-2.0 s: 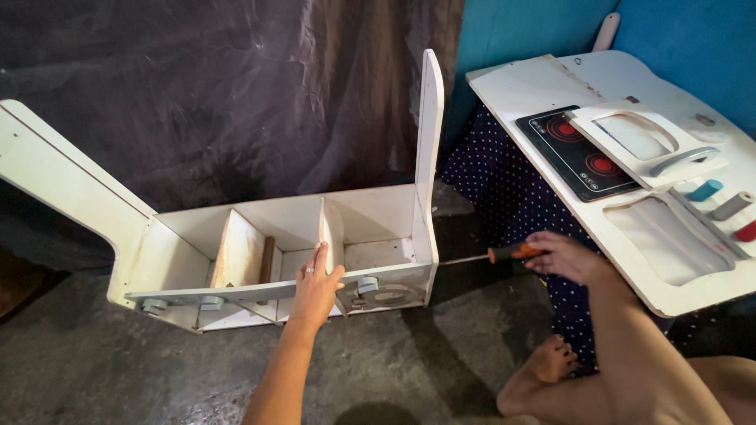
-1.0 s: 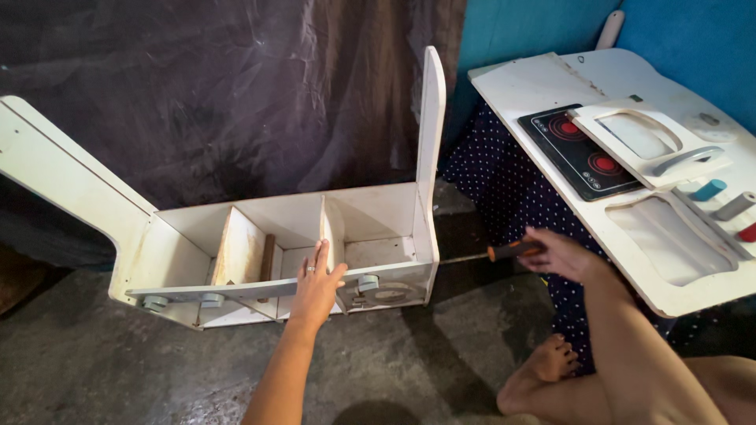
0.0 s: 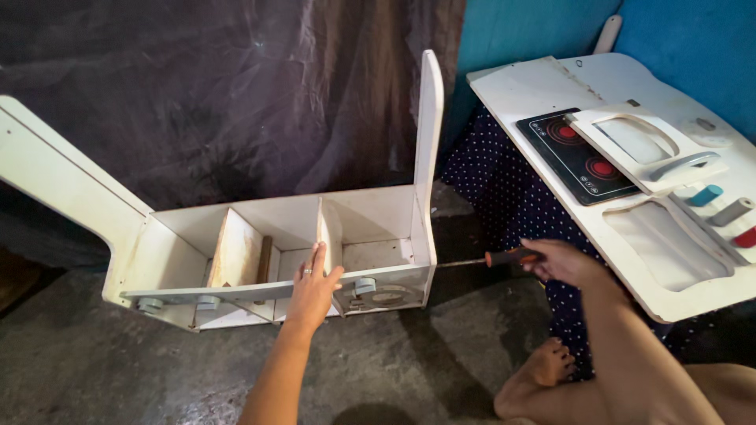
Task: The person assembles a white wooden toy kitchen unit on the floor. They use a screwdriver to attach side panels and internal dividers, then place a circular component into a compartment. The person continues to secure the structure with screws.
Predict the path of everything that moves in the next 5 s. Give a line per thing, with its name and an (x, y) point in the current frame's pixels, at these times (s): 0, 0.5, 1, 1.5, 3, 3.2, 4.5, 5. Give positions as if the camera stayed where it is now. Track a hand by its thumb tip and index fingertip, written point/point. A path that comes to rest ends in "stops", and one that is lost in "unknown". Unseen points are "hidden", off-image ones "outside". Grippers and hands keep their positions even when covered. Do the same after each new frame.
right hand: (523, 243)/(517, 254) (530, 243)/(524, 239) (523, 234)/(521, 250) (520, 252)/(516, 251) (513, 256)/(515, 255) (516, 249)/(515, 245) (519, 247)/(519, 261) (539, 258)/(530, 271)

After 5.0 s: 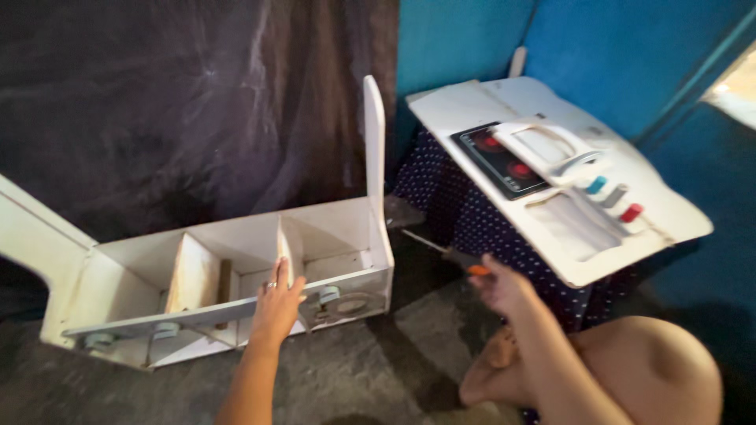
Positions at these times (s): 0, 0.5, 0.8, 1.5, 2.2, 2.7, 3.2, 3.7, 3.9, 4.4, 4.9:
screwdriver with black and orange handle: (450, 253) (469, 206) (547, 169) (605, 165) (562, 166) (385, 232) (375, 263) (369, 264) (371, 264) (370, 264) (380, 251)
left hand: (305, 300)/(302, 284) (392, 243)/(389, 234) (545, 186)/(551, 195) (615, 180)/(603, 185) (563, 189)/(553, 186) (395, 249)/(389, 236) (377, 276)/(375, 264) (372, 275)/(369, 266) (374, 275)/(370, 265) (373, 274)/(370, 265) (399, 252)/(396, 263)
right hand: (486, 256)/(481, 270) (469, 242)/(456, 235) (538, 217)/(540, 210) (604, 163)/(605, 155) (657, 101)/(658, 103) (441, 159)/(440, 160) (403, 287)/(401, 285) (397, 278)/(396, 278) (398, 279)/(399, 278) (398, 279)/(393, 280) (413, 253)/(398, 263)

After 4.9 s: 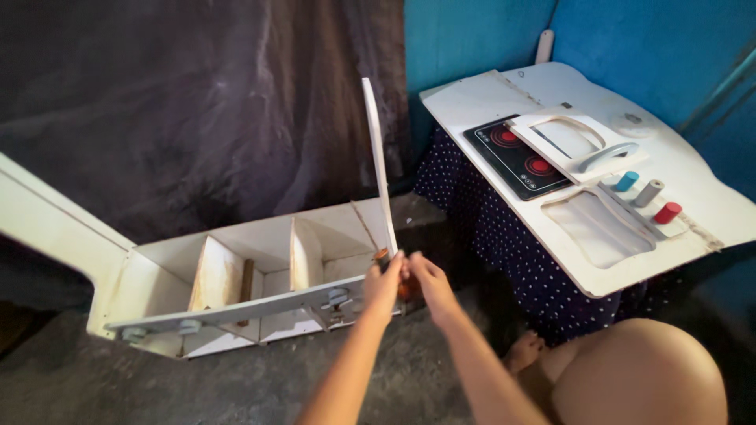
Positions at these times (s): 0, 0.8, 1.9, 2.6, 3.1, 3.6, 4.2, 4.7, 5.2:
screwdriver with black and orange handle: (382, 255) (475, 261) (459, 281) (457, 285) (460, 284) (458, 282) stops
left hand: (400, 256)/(399, 266) (369, 276)/(387, 241) (380, 270)/(400, 252) (405, 278)/(401, 276) stops
right hand: (415, 256)/(402, 265) (520, 263)/(504, 268) (504, 265)/(492, 276) (501, 271)/(493, 280) (504, 271)/(494, 279) (503, 270)/(489, 278) (501, 259)/(486, 272) stops

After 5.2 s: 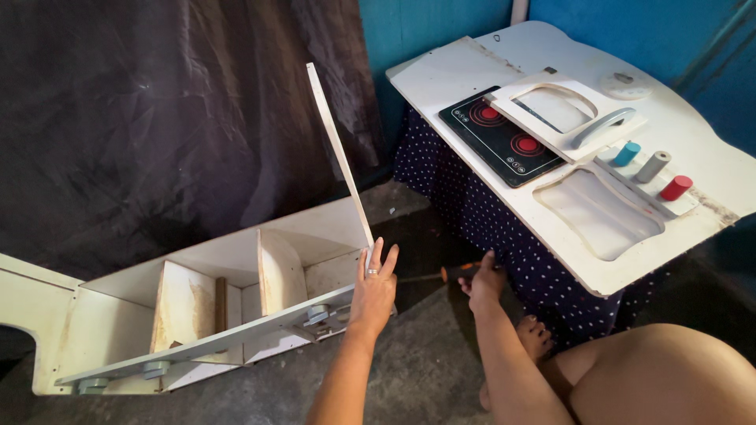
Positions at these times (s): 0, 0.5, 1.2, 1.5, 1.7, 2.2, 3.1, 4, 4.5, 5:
left hand: (387, 284)/(387, 285) (388, 283)/(387, 284) (385, 285)/(385, 284) (385, 285)/(386, 285) (385, 285)/(386, 286) (389, 284)/(389, 273) (329, 320)/(278, 284) (326, 326)/(292, 296) stops
right hand: (489, 251)/(480, 265) (491, 252)/(482, 265) (491, 254)/(489, 267) (491, 254)/(489, 267) (490, 248)/(483, 261) (485, 247)/(484, 248) (481, 289)/(479, 277) (476, 231)/(476, 245) (479, 246)/(474, 247) (477, 245)/(480, 256)

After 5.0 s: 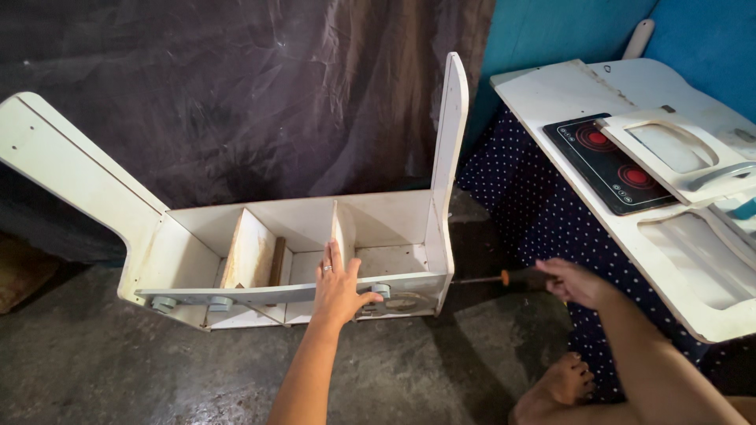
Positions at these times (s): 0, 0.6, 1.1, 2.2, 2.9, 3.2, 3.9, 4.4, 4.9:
right hand: (538, 263)/(536, 275) (533, 262)/(527, 274) (537, 267)/(532, 265) (534, 267)/(529, 264) (531, 264)/(526, 275) (528, 268)/(526, 281) (533, 268)/(529, 271) (532, 248)/(533, 264) (534, 260)/(529, 275)

